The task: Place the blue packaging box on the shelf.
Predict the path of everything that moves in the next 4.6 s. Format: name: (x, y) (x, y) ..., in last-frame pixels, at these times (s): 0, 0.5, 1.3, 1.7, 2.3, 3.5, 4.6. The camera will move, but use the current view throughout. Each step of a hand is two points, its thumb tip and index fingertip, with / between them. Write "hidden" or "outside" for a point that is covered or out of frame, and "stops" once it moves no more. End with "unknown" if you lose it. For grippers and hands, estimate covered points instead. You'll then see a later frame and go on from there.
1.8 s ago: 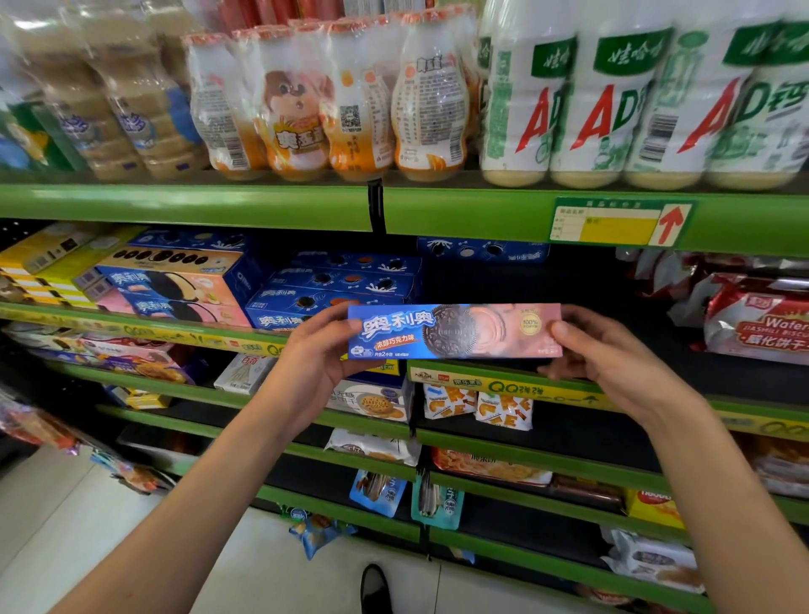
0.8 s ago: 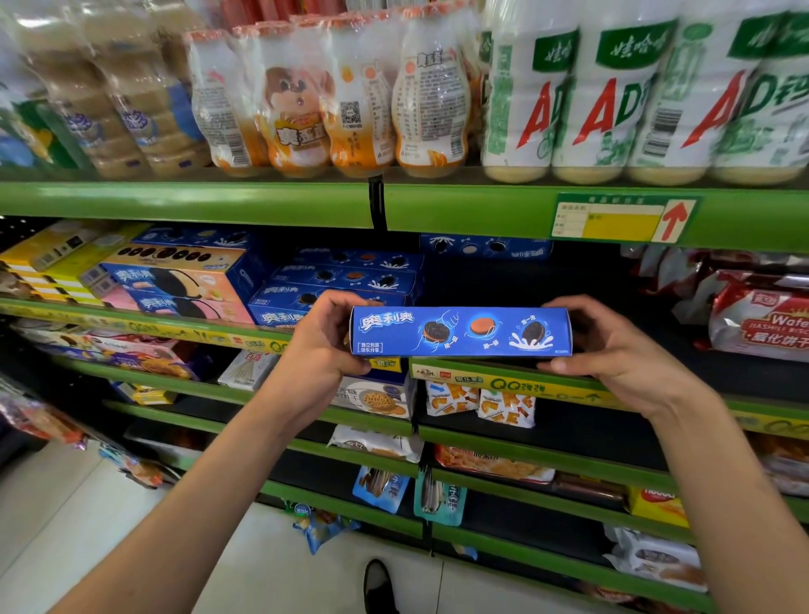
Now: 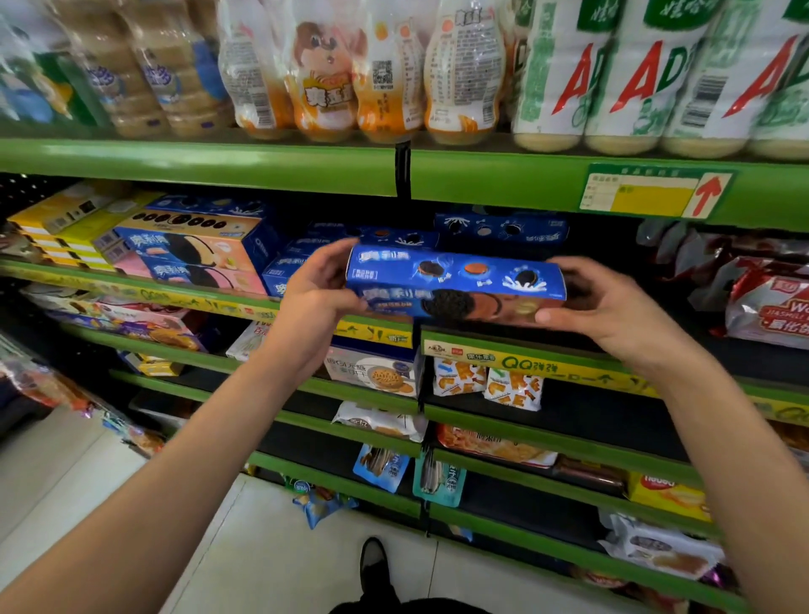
blue and brown chocolate Oreo box: (455, 284) (436, 212) (384, 221) stops
blue original Oreo box: (501, 229) (501, 229) (501, 229) (501, 229) (501, 229) (510, 257) (540, 278)
left hand: (364, 307)/(361, 248) (319, 274)/(330, 260) (383, 262)/(384, 247) (382, 263)/(382, 250) (381, 262)/(382, 250) (382, 262)/(382, 254) (475, 348)/(471, 274)
right hand: (535, 319)/(539, 262) (477, 225)/(495, 201) (445, 207)/(442, 206) (439, 220)/(438, 221) (434, 220)/(420, 213) (505, 262)/(537, 232) (578, 278)/(562, 274)

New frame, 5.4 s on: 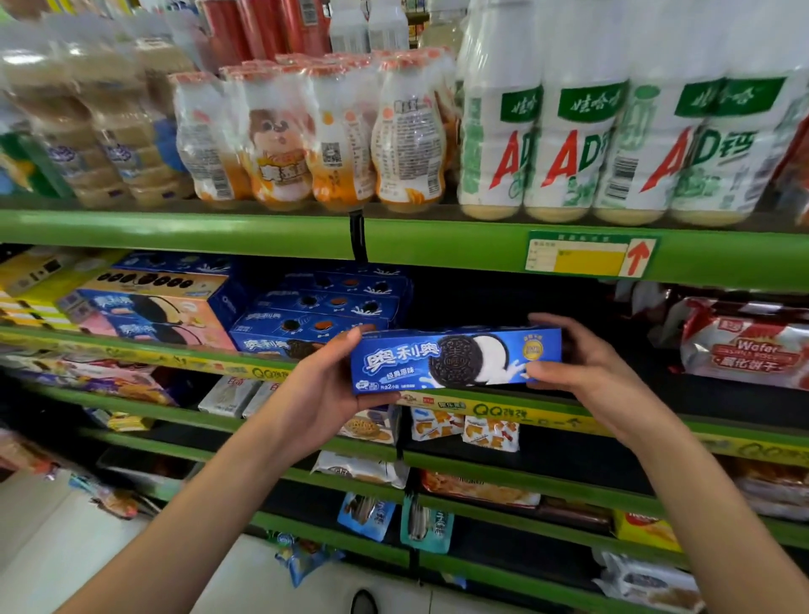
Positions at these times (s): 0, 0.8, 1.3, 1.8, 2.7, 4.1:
blue original Oreo box: (456, 360) (448, 363) (449, 363) (451, 359) (450, 370) (319, 309)
left hand: (364, 333)/(382, 336) (351, 355)/(364, 346) (351, 357)/(356, 349) (353, 351)/(365, 348) (360, 406)/(354, 348) (216, 352)/(218, 337)
right hand: (527, 371)/(527, 320) (539, 361)/(522, 343) (544, 356)/(522, 344) (552, 355)/(522, 343) (545, 415)/(527, 348) (382, 318)/(382, 282)

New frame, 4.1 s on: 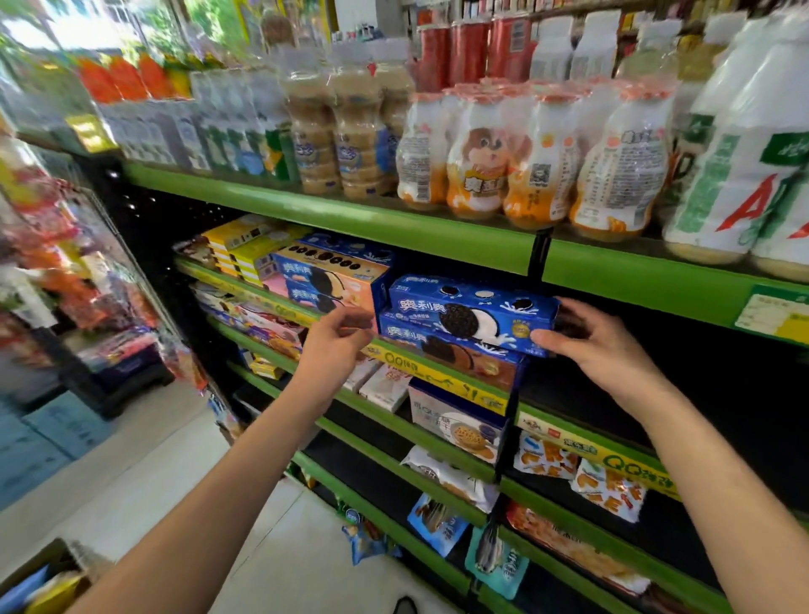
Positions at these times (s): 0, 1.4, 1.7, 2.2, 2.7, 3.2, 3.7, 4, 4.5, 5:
blue original Oreo box: (470, 314) (453, 315) stops
left hand: (370, 330)/(376, 317) (372, 303)/(367, 285) (326, 496)/(336, 497) outside outside outside outside outside outside outside
right hand: (531, 338)/(534, 302) (509, 347)/(535, 294) (470, 475)/(469, 447) outside outside outside outside outside outside outside

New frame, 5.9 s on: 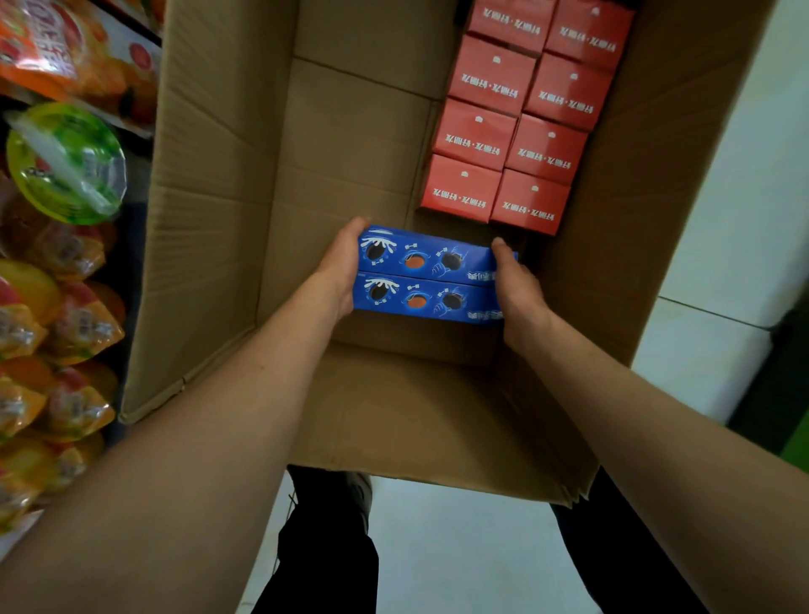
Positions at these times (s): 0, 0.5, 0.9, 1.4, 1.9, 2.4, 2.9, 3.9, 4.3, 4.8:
blue and brown chocolate Oreo box: (430, 258) (418, 279) (617, 356) hidden hidden hidden hidden hidden hidden hidden
blue and brown chocolate Oreo box: (427, 299) (417, 331) hidden hidden hidden hidden hidden hidden hidden hidden
left hand: (372, 222)/(396, 252) (351, 245)/(377, 279) unknown
right hand: (491, 241)/(487, 264) (486, 260)/(472, 280) unknown

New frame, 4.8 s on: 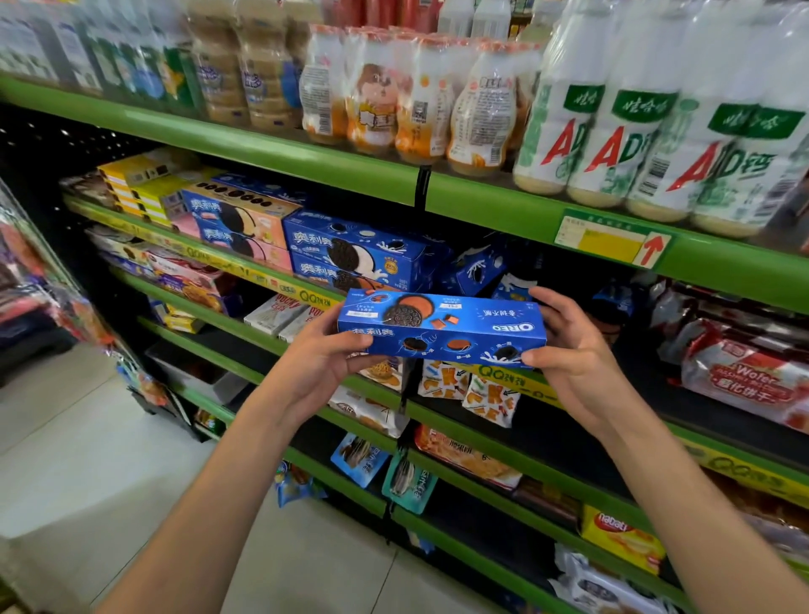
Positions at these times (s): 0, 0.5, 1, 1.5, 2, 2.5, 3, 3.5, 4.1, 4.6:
blue and brown chocolate Oreo box: (442, 327) (441, 337) (438, 329) (433, 331) (426, 340) (432, 342) (425, 341) (362, 345) (372, 349) (451, 329)
blue original Oreo box: (474, 270) (474, 270) (474, 270) (474, 270) (474, 270) (474, 270) (474, 270) (458, 278) (489, 296) (508, 298)
left hand: (376, 339)/(371, 306) (362, 321)/(364, 310) (340, 316)/(351, 335) (337, 317)/(347, 340) (347, 372)/(344, 319) (354, 374)/(351, 323) (358, 378)/(350, 323) (320, 382)/(300, 339) (326, 379)/(312, 340) (380, 326)/(377, 291)
right hand: (520, 362)/(525, 295) (523, 313)/(505, 327) (517, 328)/(504, 320) (515, 331)/(502, 324) (501, 385)/(500, 321) (505, 383)/(507, 321) (499, 380)/(500, 320) (450, 282)/(454, 251) (480, 289)/(478, 270) (501, 370)/(491, 319)

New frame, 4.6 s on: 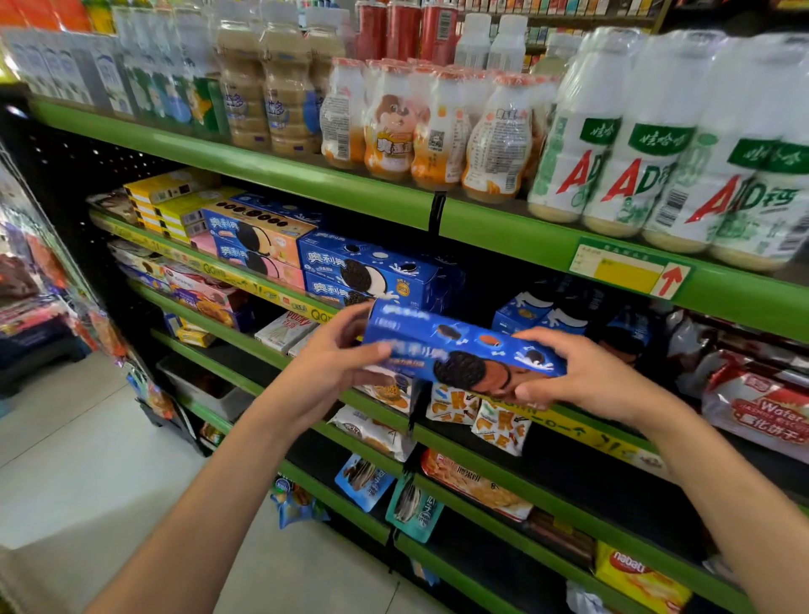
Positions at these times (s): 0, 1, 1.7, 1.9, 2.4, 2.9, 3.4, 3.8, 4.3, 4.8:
blue and brown chocolate Oreo box: (463, 354) (433, 226) (447, 247) (448, 245) (446, 247) hidden hidden hidden hidden hidden
blue and brown chocolate Oreo box: (624, 337) (624, 337) (624, 337) (624, 337) (624, 337) (624, 337) (585, 380) (611, 338) (515, 379) (478, 357)
left hand: (391, 350)/(388, 314) (398, 306)/(403, 271) (402, 305)/(408, 270) (399, 305)/(409, 270) (399, 305)/(409, 270) (395, 303)/(406, 269) (489, 324)/(495, 305) (535, 360)/(546, 356) (450, 363)/(449, 340) (412, 342)/(411, 322)
right hand: (513, 399)/(504, 345) (456, 233)/(461, 223) (459, 250)/(447, 253) (461, 250)/(452, 245) (462, 247)/(450, 245) (478, 265)/(474, 261) (566, 355)/(571, 332) (610, 378)/(611, 346) (565, 441)/(591, 372) (536, 408)/(552, 347)

